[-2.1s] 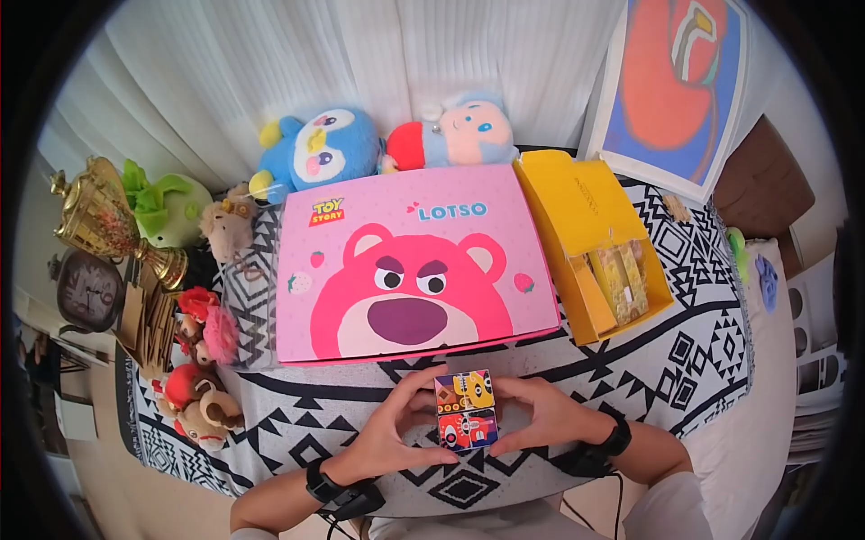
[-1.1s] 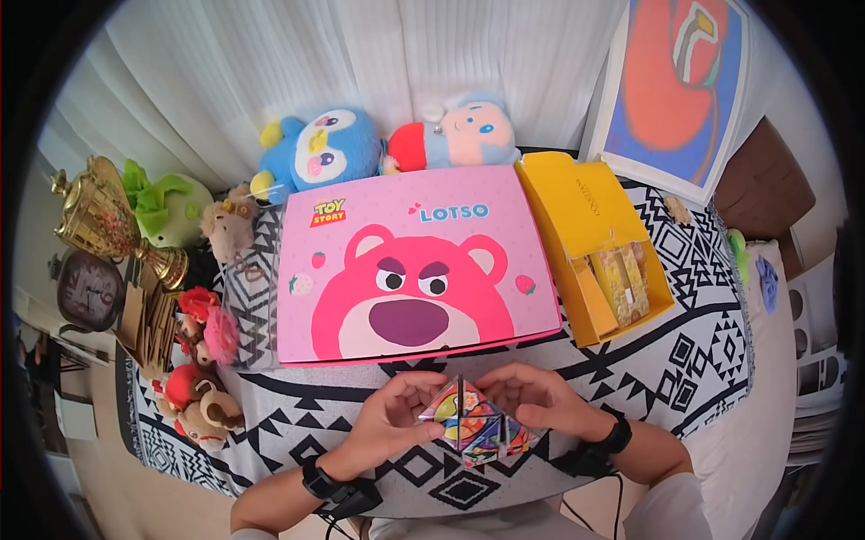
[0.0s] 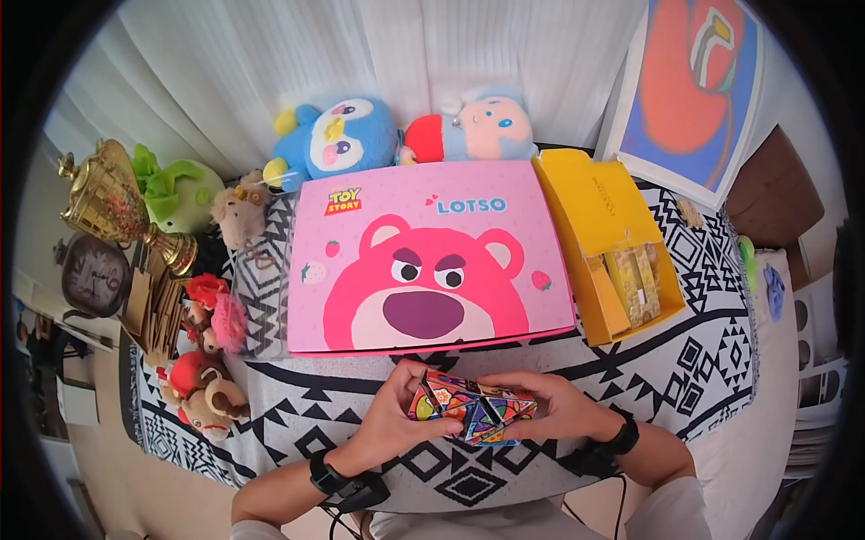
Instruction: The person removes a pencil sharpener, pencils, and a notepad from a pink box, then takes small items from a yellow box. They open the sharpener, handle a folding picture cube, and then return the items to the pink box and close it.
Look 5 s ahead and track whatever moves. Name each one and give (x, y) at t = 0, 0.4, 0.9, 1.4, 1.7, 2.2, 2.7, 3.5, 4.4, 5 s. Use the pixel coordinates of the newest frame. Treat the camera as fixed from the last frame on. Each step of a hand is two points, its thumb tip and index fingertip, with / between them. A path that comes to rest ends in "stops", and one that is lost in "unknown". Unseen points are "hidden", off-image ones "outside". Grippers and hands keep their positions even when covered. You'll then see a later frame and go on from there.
colorful folding picture cube: (472, 408) (474, 409) (471, 397) (488, 414) (477, 442) (471, 430) (474, 426) (480, 417) (472, 422) (469, 400)
left hand: (459, 426)/(440, 374) (459, 417)/(455, 375) (454, 413)/(448, 368) (465, 448)/(473, 403) (474, 460)/(482, 429) (461, 424)/(473, 406) (455, 420)/(464, 367) (460, 430)/(464, 374) (471, 459)/(476, 384) (453, 413)/(445, 365)
right hand: (504, 441)/(480, 377) (499, 433)/(484, 374) (500, 424)/(492, 358) (533, 399)/(525, 352) (501, 454)/(475, 380) (503, 428)/(487, 365) (505, 439)/(483, 365) (508, 432)/(491, 367) (510, 425)/(494, 377) (509, 404)/(497, 355)

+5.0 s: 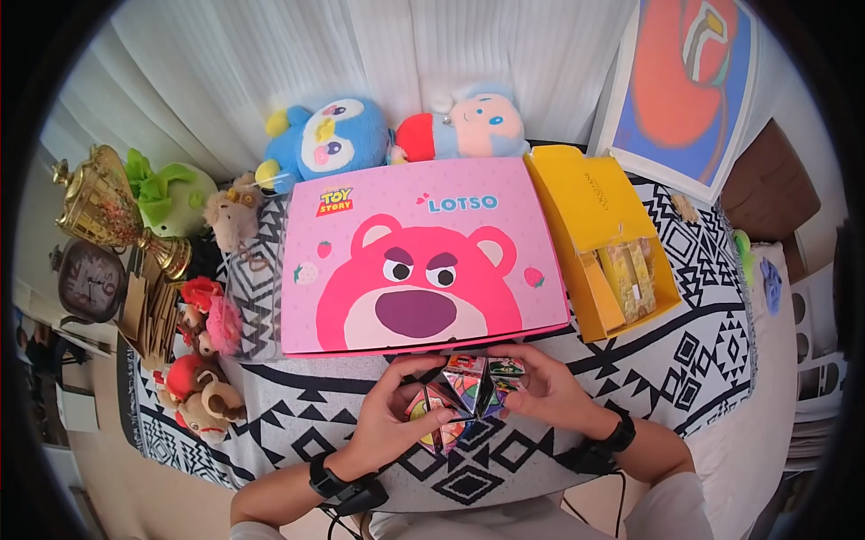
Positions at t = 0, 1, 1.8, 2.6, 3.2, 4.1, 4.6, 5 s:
left hand: (447, 412)/(439, 364) (425, 418)/(425, 398) (454, 440)/(448, 413) (411, 386)/(419, 376) (435, 396)/(435, 361) (429, 394)/(429, 357) (448, 416)/(432, 373) (450, 424)/(442, 383)
right hand: (504, 402)/(491, 353) (508, 419)/(486, 360) (509, 419)/(484, 357) (503, 433)/(479, 376) (504, 437)/(475, 364) (509, 441)/(478, 374) (507, 440)/(480, 374) (505, 435)/(481, 380)

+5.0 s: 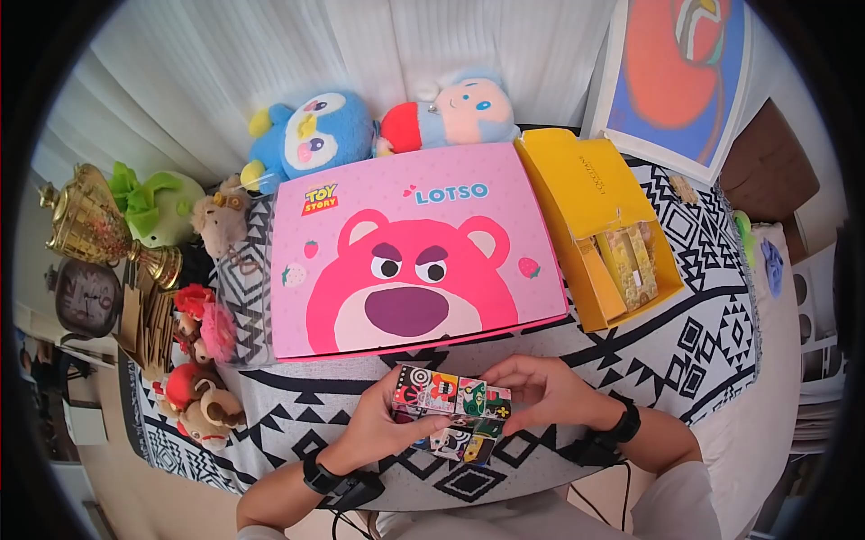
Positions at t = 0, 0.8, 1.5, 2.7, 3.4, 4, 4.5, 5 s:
right hand: (505, 433)/(478, 376) (503, 418)/(486, 369) (502, 422)/(482, 374) (499, 414)/(478, 373) stops

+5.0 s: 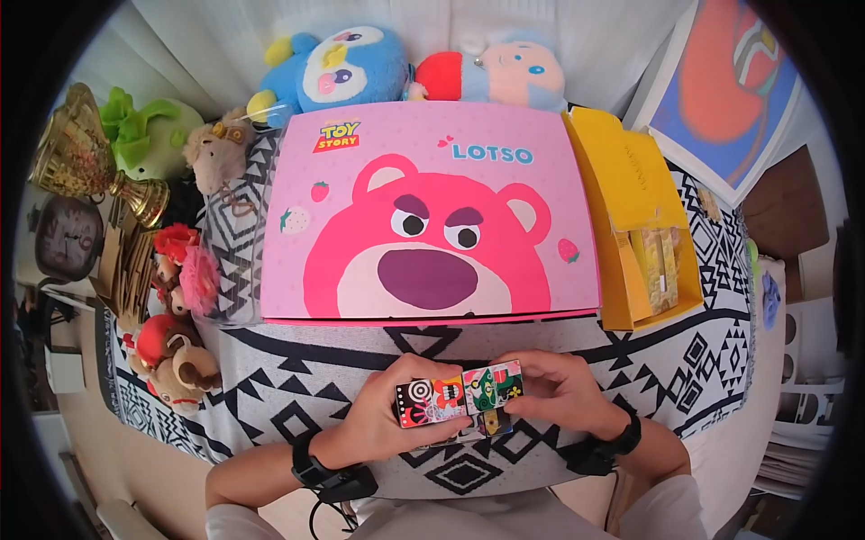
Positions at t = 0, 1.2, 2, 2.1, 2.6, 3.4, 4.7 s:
left hand: (464, 426)/(455, 373) (462, 413)/(450, 360) (461, 419)/(453, 364) (461, 420)/(454, 366) (462, 421)/(455, 366) (463, 431)/(455, 360) (457, 413)/(439, 356)
right hand: (507, 409)/(491, 363) (517, 402)/(501, 355) (517, 408)/(502, 358) (517, 409)/(501, 357) (515, 410)/(500, 357) (512, 418)/(499, 358) (520, 393)/(501, 354)

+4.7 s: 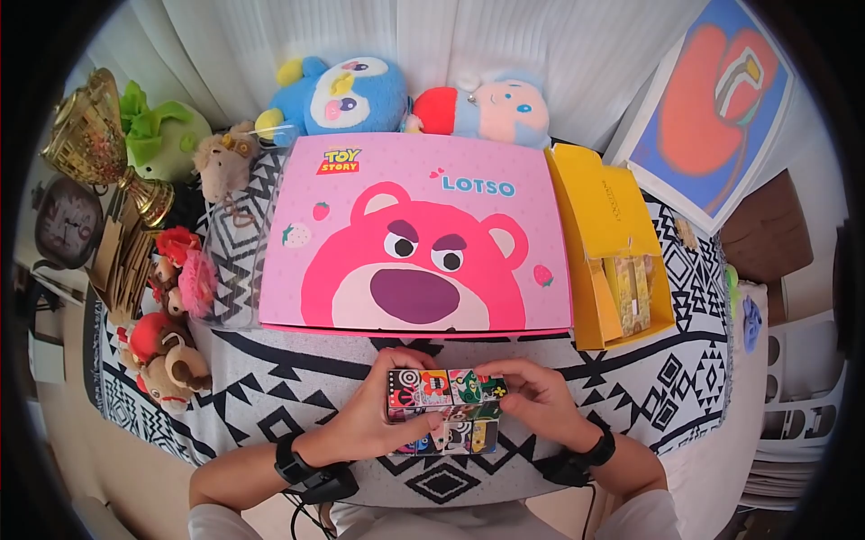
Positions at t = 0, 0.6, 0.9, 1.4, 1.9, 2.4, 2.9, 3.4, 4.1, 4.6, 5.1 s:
colorful folding picture cube: (445, 406) (448, 403) (451, 402) (454, 402) (461, 400) (469, 388) (468, 390) (461, 386) (454, 386) (448, 397) (460, 406)
left hand: (438, 420)/(423, 367) (438, 406)/(425, 370) (442, 415)/(436, 377) (443, 420)/(446, 379) (437, 428)/(440, 354) (439, 423)/(440, 363) (438, 411)/(435, 357) (429, 404)/(423, 352) (430, 406)/(424, 355) (441, 426)/(442, 379) (455, 437)/(453, 389)
right hand: (497, 403)/(480, 368) (477, 453)/(473, 369) (474, 444)/(472, 372) (477, 432)/(471, 380) (479, 429)/(484, 379) (484, 416)/(487, 356) (480, 434)/(484, 352) (480, 430)/(489, 346) (486, 412)/(481, 398) (482, 428)/(481, 378) (478, 433)/(486, 358)

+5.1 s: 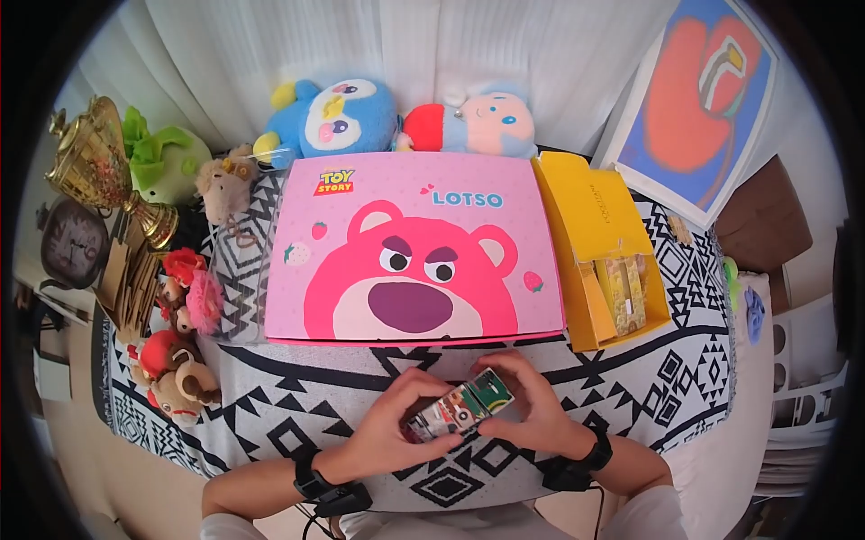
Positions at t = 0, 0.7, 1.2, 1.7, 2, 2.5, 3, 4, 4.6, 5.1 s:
colorful folding picture cube: (458, 409) (463, 416) (457, 429) (458, 419) (466, 416) (464, 413) (471, 410) (464, 412) (457, 416) (465, 416)
left hand: (455, 440)/(451, 394) (452, 446)/(455, 382) (456, 463)/(462, 401) (457, 458)/(441, 387) (442, 428)/(442, 373) (437, 415)/(440, 368) (437, 415)/(443, 364) (433, 403)/(440, 355) (439, 414)/(442, 359) (437, 413)/(443, 364)
right hand: (477, 435)/(481, 363) (476, 444)/(484, 361) (473, 449)/(463, 374) (475, 447)/(469, 386) (483, 408)/(492, 369) (508, 374)/(492, 357) (507, 377)/(497, 360) (508, 386)/(486, 359) (498, 397)/(483, 363) (495, 387)/(481, 362)

